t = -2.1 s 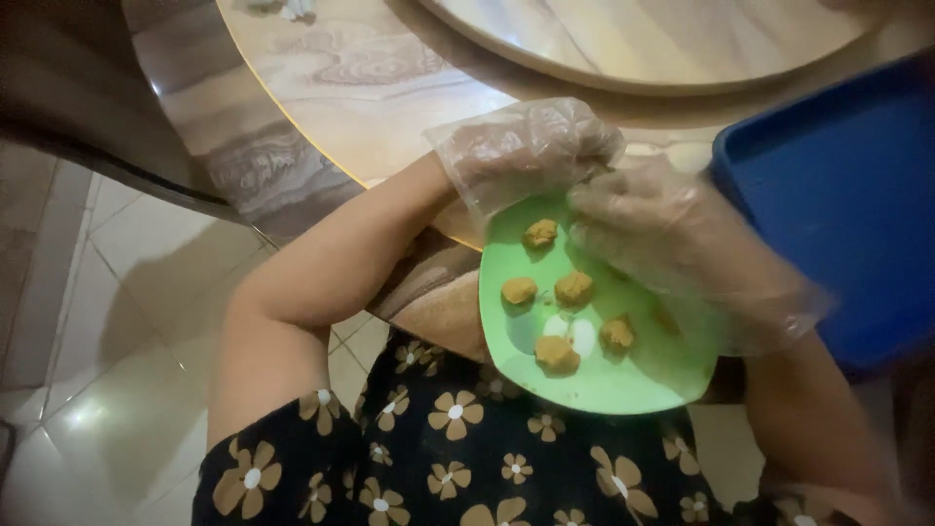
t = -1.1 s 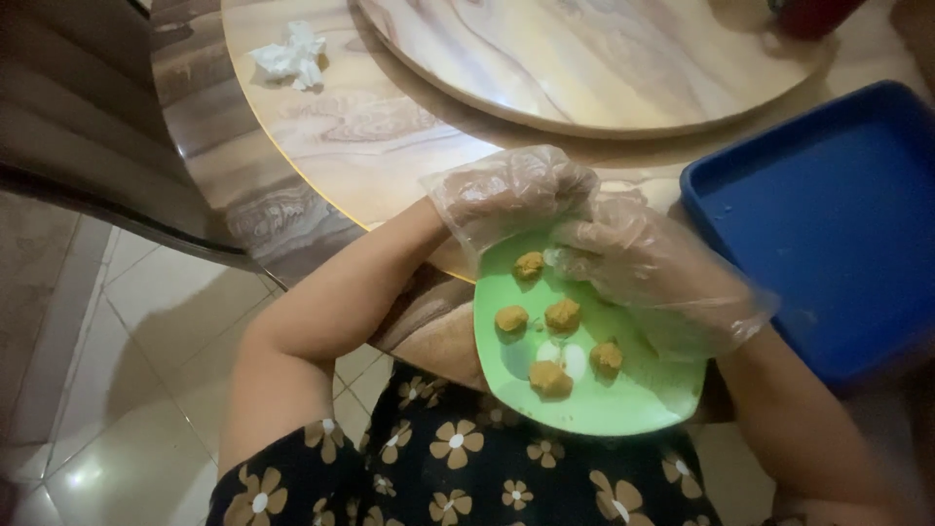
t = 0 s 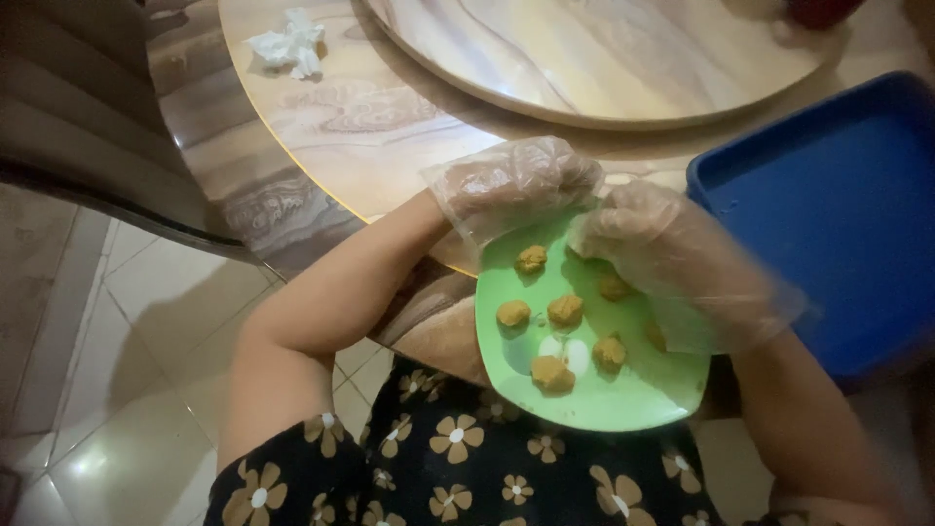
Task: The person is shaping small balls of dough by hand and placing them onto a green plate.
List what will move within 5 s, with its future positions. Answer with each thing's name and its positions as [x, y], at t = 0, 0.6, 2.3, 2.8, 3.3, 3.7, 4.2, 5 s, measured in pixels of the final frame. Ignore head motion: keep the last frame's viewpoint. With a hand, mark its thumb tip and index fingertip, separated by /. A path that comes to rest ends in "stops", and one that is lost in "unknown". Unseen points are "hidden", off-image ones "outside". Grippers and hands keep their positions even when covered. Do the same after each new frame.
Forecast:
green plastic plate: [592, 319] [589, 298] [587, 308] stops
left hand: [657, 227]/[643, 228] [558, 194]/[536, 175] [532, 162]/[525, 176] [515, 179]/[521, 185] [567, 187]/[557, 189] [601, 196]/[589, 196] [606, 190]/[603, 191] [575, 188]/[577, 198]
right hand: [574, 236]/[579, 243] [622, 235]/[637, 262] [534, 260]/[544, 275] [531, 256]/[519, 241] [529, 276]/[509, 259] [546, 272]/[502, 260] [603, 187]/[591, 192] [574, 235]/[570, 237]

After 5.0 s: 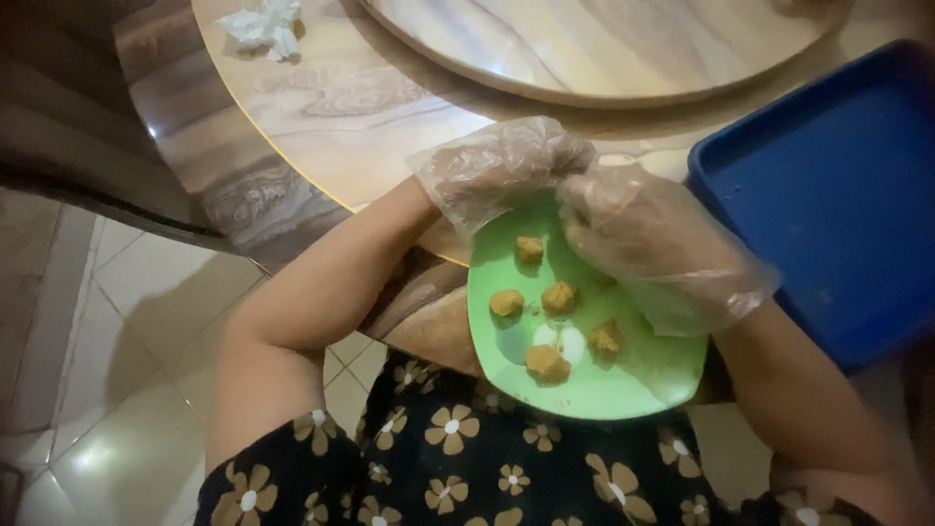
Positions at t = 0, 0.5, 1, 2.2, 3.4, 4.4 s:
green plastic plate: [586, 302] [588, 301] [588, 300] [590, 304] [567, 330] [568, 332]
left hand: [573, 179]/[574, 189] [572, 182]/[576, 187] [536, 174]/[556, 154] [581, 197]/[587, 197] [547, 222]/[547, 220] [547, 223]/[547, 215]
right hand: [572, 228]/[568, 231] [552, 219]/[585, 246] [550, 229]/[567, 231] [567, 250]/[557, 253] [547, 267]/[523, 248] [557, 255]/[546, 255]

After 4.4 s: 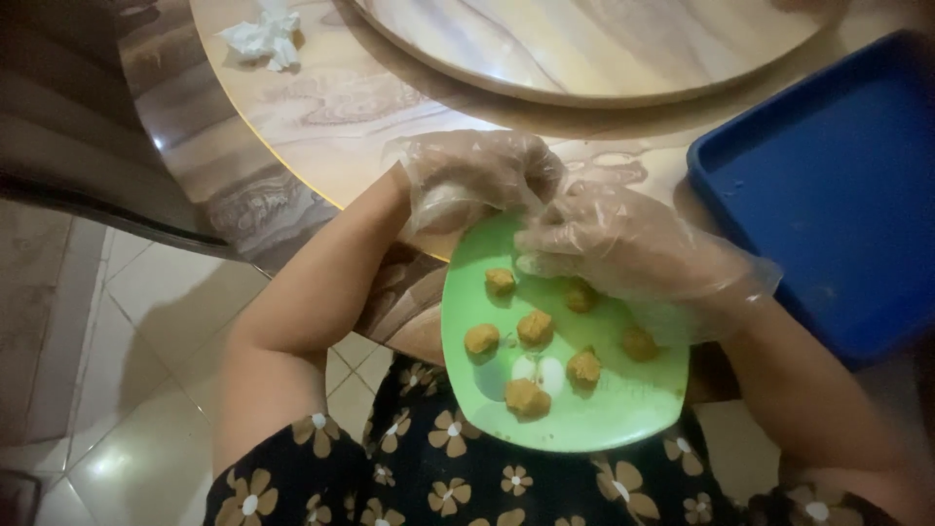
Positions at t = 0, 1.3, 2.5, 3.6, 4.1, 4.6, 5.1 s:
right hand: [550, 255]/[539, 255] [524, 300]/[526, 247] [551, 254]/[532, 260] [545, 272]/[529, 257] [544, 269]/[542, 262] [544, 295]/[532, 261] [590, 178]/[555, 116]

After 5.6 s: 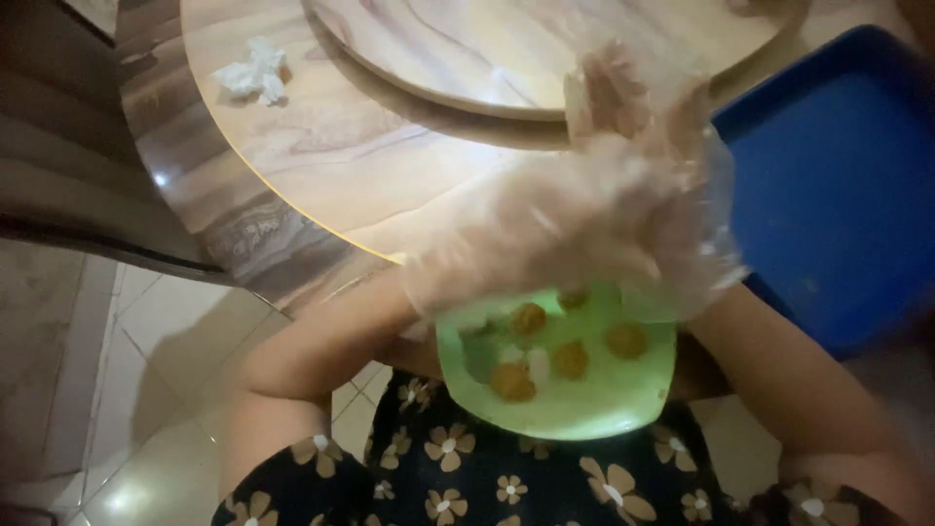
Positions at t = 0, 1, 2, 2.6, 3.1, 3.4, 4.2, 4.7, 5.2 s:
left hand: [503, 300]/[572, 257] [597, 188]/[566, 205] [535, 218]/[541, 200] [524, 219]/[537, 204] [531, 224]/[536, 209] [533, 230]/[542, 214] [524, 221]/[537, 204] stops
right hand: [580, 146]/[578, 63] [573, 114]/[593, 131] [540, 263]/[517, 233] [538, 279]/[527, 262] [539, 277]/[528, 259] [533, 277]/[516, 257] [531, 287]/[518, 271] [528, 279]/[520, 262] [527, 276]/[522, 260]

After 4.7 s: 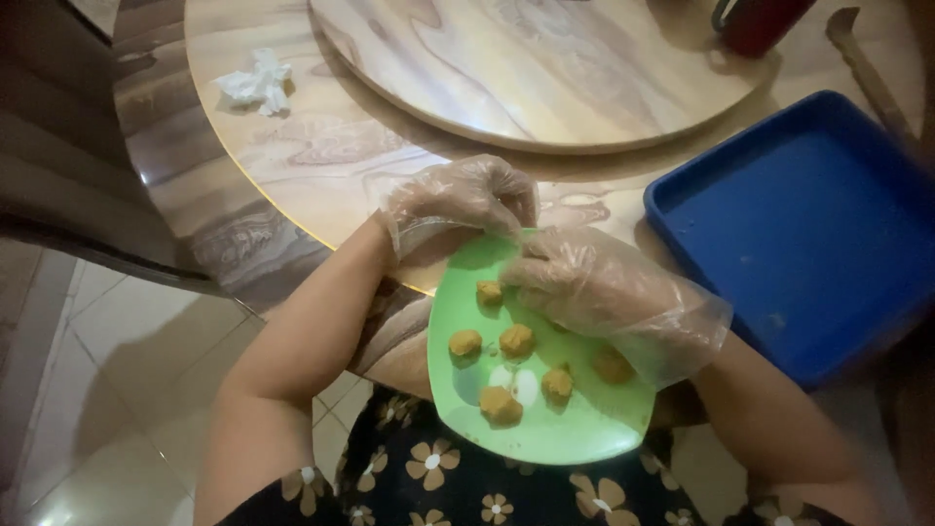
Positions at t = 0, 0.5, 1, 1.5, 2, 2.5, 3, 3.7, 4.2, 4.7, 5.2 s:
left hand: [516, 237]/[532, 224] [517, 239]/[533, 229] [511, 235]/[531, 231] [515, 237]/[530, 231] [516, 245]/[529, 237] [521, 244]/[532, 237] [511, 250]/[528, 244] [516, 240]/[534, 233] [510, 244]/[521, 238] [512, 244]/[529, 238] [511, 242]/[529, 237]
right hand: [518, 298]/[510, 282] [517, 295]/[513, 279] [524, 295]/[524, 280] [511, 297]/[505, 288] [511, 277]/[504, 275] [521, 300]/[507, 277] [528, 308]/[508, 287] [524, 306]/[495, 286] [524, 300]/[501, 291] [516, 305]/[502, 287] [536, 316]/[516, 300]

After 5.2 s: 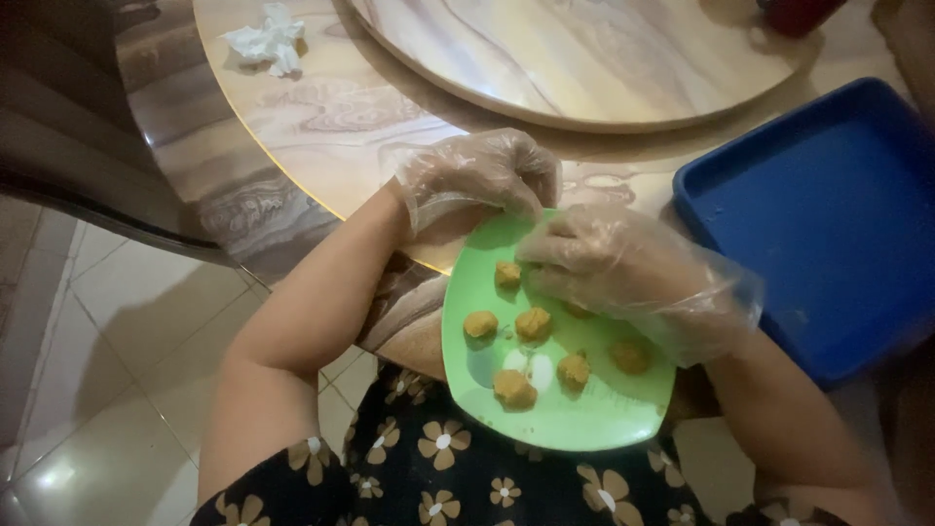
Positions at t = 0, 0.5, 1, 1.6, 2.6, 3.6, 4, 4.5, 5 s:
smooth round dough ball: hidden hidden hidden hidden hidden [764, 195] [758, 195] [740, 180] [740, 180]
right hand: [555, 301]/[536, 284] [586, 284]/[565, 262] [521, 241]/[507, 265] [525, 263]/[512, 253] [555, 245]/[545, 242] [736, 218]/[731, 194] [746, 203]/[751, 194] [757, 275]/[757, 261] [681, 228]/[683, 257]

